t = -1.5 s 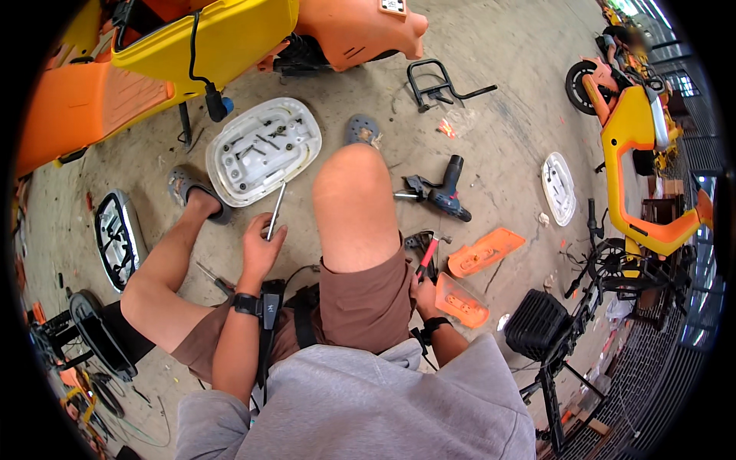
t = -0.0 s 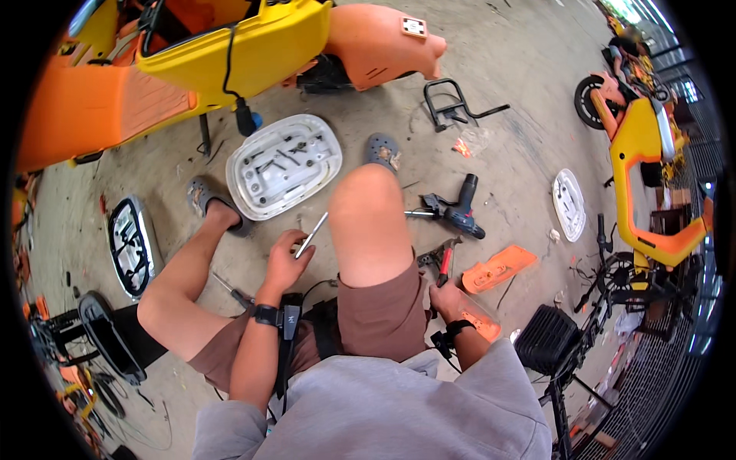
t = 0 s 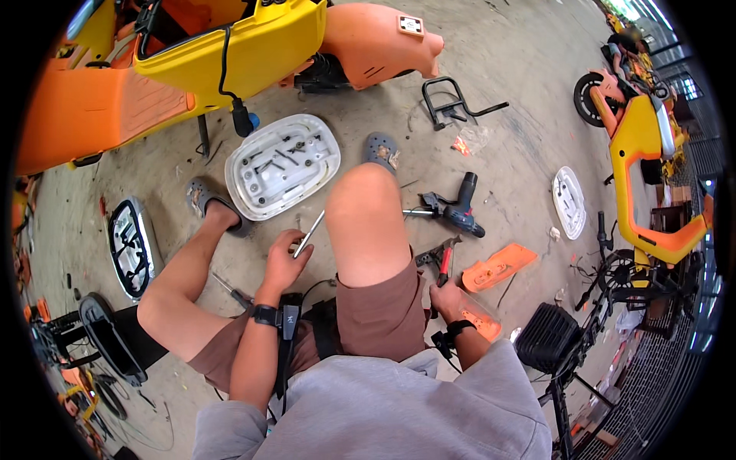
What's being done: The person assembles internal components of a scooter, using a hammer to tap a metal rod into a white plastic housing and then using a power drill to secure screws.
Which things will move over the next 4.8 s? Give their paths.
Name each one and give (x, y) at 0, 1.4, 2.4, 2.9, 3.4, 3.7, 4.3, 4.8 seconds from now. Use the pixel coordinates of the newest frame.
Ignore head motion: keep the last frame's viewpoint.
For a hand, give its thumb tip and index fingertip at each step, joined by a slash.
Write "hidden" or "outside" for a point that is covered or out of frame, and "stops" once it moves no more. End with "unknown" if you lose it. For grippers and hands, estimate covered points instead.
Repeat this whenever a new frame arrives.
steel T-handle socket wrench: (308, 235) (277, 219) (221, 217) (189, 316) (135, 303) (188, 320) (228, 310) hidden
red and black claw hammer: (444, 264) (449, 261) hidden hidden hidden hidden hidden (432, 255)
left hand: (311, 248)/(305, 238) (285, 236)/(278, 228) (227, 238)/(240, 239) (133, 368)/(152, 369) (136, 307)/(143, 311) (175, 330)/(183, 331) (233, 335)/(227, 335) (120, 243)/(134, 242)
right hand: (435, 286)/(446, 284) (440, 289)/(446, 290) (486, 229)/(479, 214) (293, 212)/(271, 202) (347, 194)/(334, 182) (349, 186)/(340, 173) (405, 181)/(387, 174) (305, 302)/(286, 289)

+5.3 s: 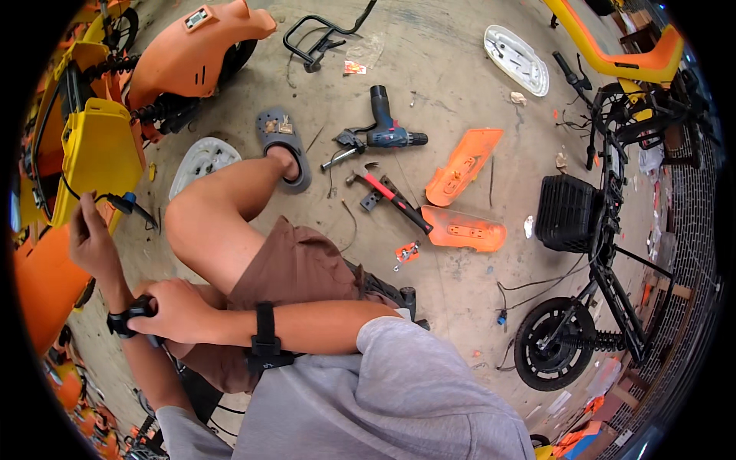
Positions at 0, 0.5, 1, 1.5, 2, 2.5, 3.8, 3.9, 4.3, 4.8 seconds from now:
blue and black cordless drill: (388, 127) (388, 127) (388, 127) (388, 127) (397, 129) (339, 100) (158, 134) (149, 112) hidden hidden
left hand: (84, 195)/(93, 190) (102, 179)/(113, 177) (97, 213)/(106, 214) (105, 227)/(113, 231) (108, 237)/(115, 240) (119, 209)/(130, 218) (103, 195)/(107, 159) (127, 154)/(127, 128) (169, 67)/(190, 43) (224, 81)/(268, 51)
right hand: (141, 325)/(148, 304) (151, 310)/(155, 293) (366, 162)/(359, 162) (368, 119)/(390, 108) (382, 113)/(406, 105) (333, 160)/(299, 137) (157, 225)/(157, 173) (154, 239)/(172, 201) (170, 235)/(192, 226) (223, 171)/(232, 177)

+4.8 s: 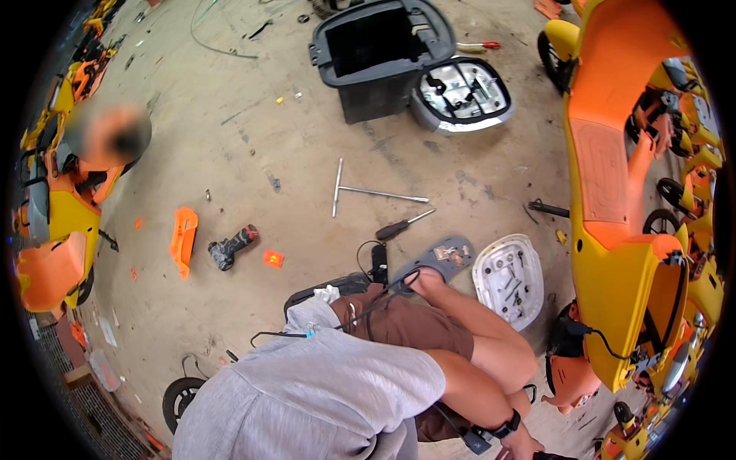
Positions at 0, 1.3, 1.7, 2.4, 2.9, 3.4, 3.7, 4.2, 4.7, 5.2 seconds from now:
blue cordless drill with screwdriver bit: hidden hidden hidden (290, 341) (333, 415) outside (530, 454) (575, 354) (510, 396) (514, 395)
left hand: outside (571, 369)/(568, 372) (568, 362)/(562, 365) (576, 295)/(571, 299) (574, 313)/(568, 316) (506, 439)/(500, 436) outside/(536, 456) (578, 381)/(576, 373) (498, 387)/(543, 379) (493, 379)/(505, 372)
right hand: (502, 452)/(499, 435) (484, 393)/(481, 387) (373, 427)/(376, 421) (279, 332)/(275, 336) (299, 344)/(298, 355) outside outside (574, 403)/(577, 387) (579, 400)/(554, 419) (577, 399)/(553, 418)

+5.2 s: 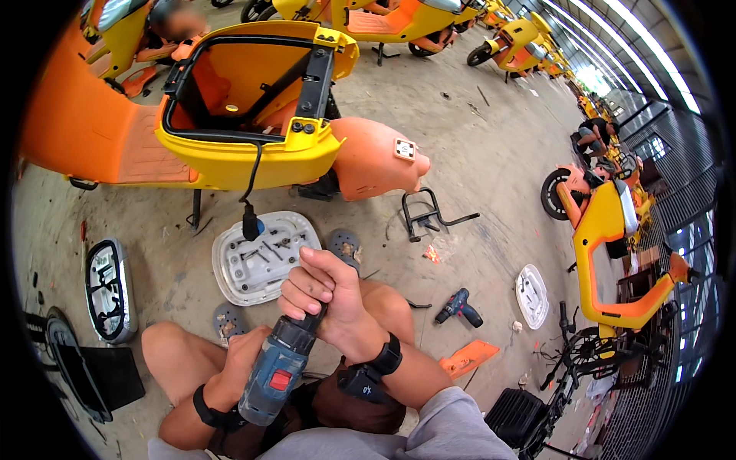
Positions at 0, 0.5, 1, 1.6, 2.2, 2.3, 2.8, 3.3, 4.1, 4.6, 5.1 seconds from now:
blue cordless drill with screwdriver bit: (279, 362) (266, 350) (265, 340) (298, 310) (283, 312) (282, 310) (277, 312) (276, 316) (272, 295) (271, 302) (267, 291)
left hand: (285, 359)/(274, 349) (291, 362)/(280, 354) (296, 364)/(294, 346) (308, 335)/(294, 280) (307, 319)/(294, 298) (303, 318)/(289, 298) (297, 318)/(282, 304) (303, 317)/(293, 307) (292, 299)/(279, 281) (295, 304)/(283, 290) (284, 293)/(270, 277)
right hand: (305, 247)/(333, 286) (300, 243)/(327, 276) (315, 241)/(338, 273) (327, 250)/(334, 284) (291, 270)/(300, 291) (282, 272)/(290, 286) (306, 262)/(294, 292) (330, 255)/(312, 290) (292, 301)/(295, 259) (299, 290)/(307, 276) (299, 280)/(312, 244)

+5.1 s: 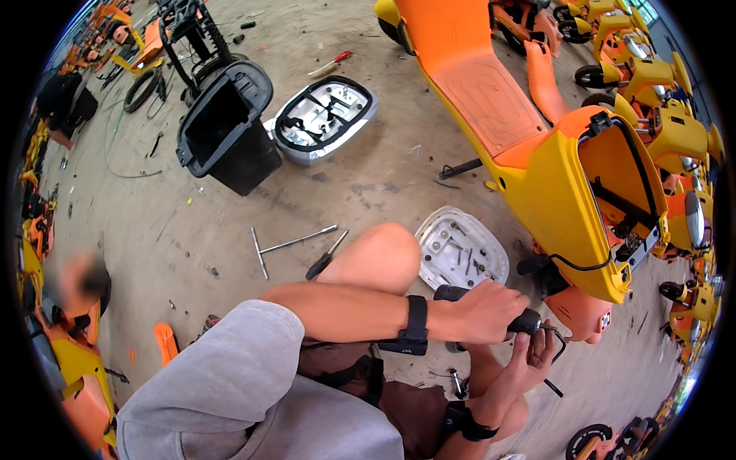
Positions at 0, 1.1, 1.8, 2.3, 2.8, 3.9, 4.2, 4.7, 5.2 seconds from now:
blue cordless drill with screwdriver bit: (492, 312) (477, 290) (478, 287) (467, 282) (469, 282) (475, 281) (477, 281) (482, 282) (490, 293)
silver scooter seat with black-rimmed white underside: (324, 118) (324, 118) (324, 118) (324, 118) (324, 118) (331, 115) (330, 114) (328, 106) (364, 133)
left hand: (503, 329)/(511, 312) (501, 277)/(496, 262) (326, 130)/(327, 120) (312, 145)/(312, 130) (311, 152)/(311, 133) (315, 155)/(314, 137) (314, 155)/(314, 138) (305, 124)/(311, 107) (299, 133)/(317, 110)
right hand: (522, 335)/(546, 325) (471, 318)/(506, 299) (473, 326)/(504, 313) (464, 324)/(491, 309) (465, 322)/(491, 309) (470, 320)/(496, 308) (472, 320)/(497, 309) (477, 323)/(502, 309) (481, 338)/(509, 321)

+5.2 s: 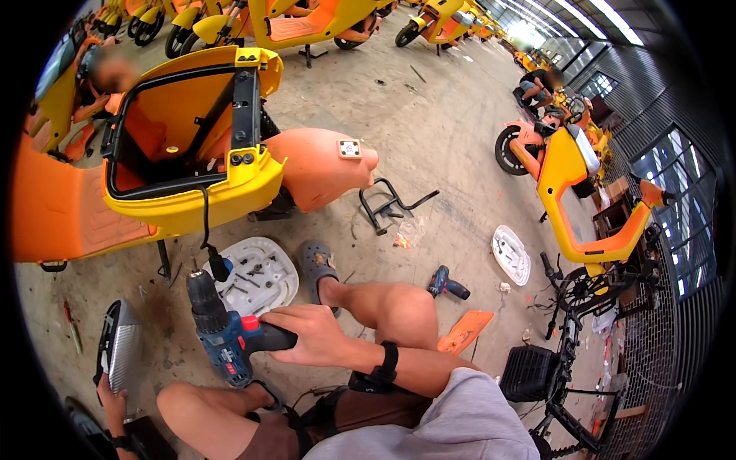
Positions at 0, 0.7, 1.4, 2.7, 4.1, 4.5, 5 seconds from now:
blue cordless drill with screwdriver bit: (228, 333) (257, 327) (263, 319) (305, 298) hidden (399, 379) (390, 387)
silver scooter seat with black-rimmed white underside: (118, 347) (163, 331) (179, 328) (223, 298) (216, 299) (226, 295) (226, 295)
short shiny metal cylinder: hidden hidden hidden hidden hidden (220, 295) (133, 364)
left hand: (121, 397)/(103, 373) (159, 387)/(146, 372) (185, 381)/(165, 372) (230, 357)/(229, 352) (250, 311)/(248, 303) (227, 303)/(223, 288) (127, 367)/(124, 344)
right hand: (279, 347)/(265, 316) (303, 344)/(297, 310) (308, 342)/(305, 306) (320, 330)/(322, 300) (415, 393)/(419, 383) (409, 399)/(415, 383) (401, 402)/(404, 390)

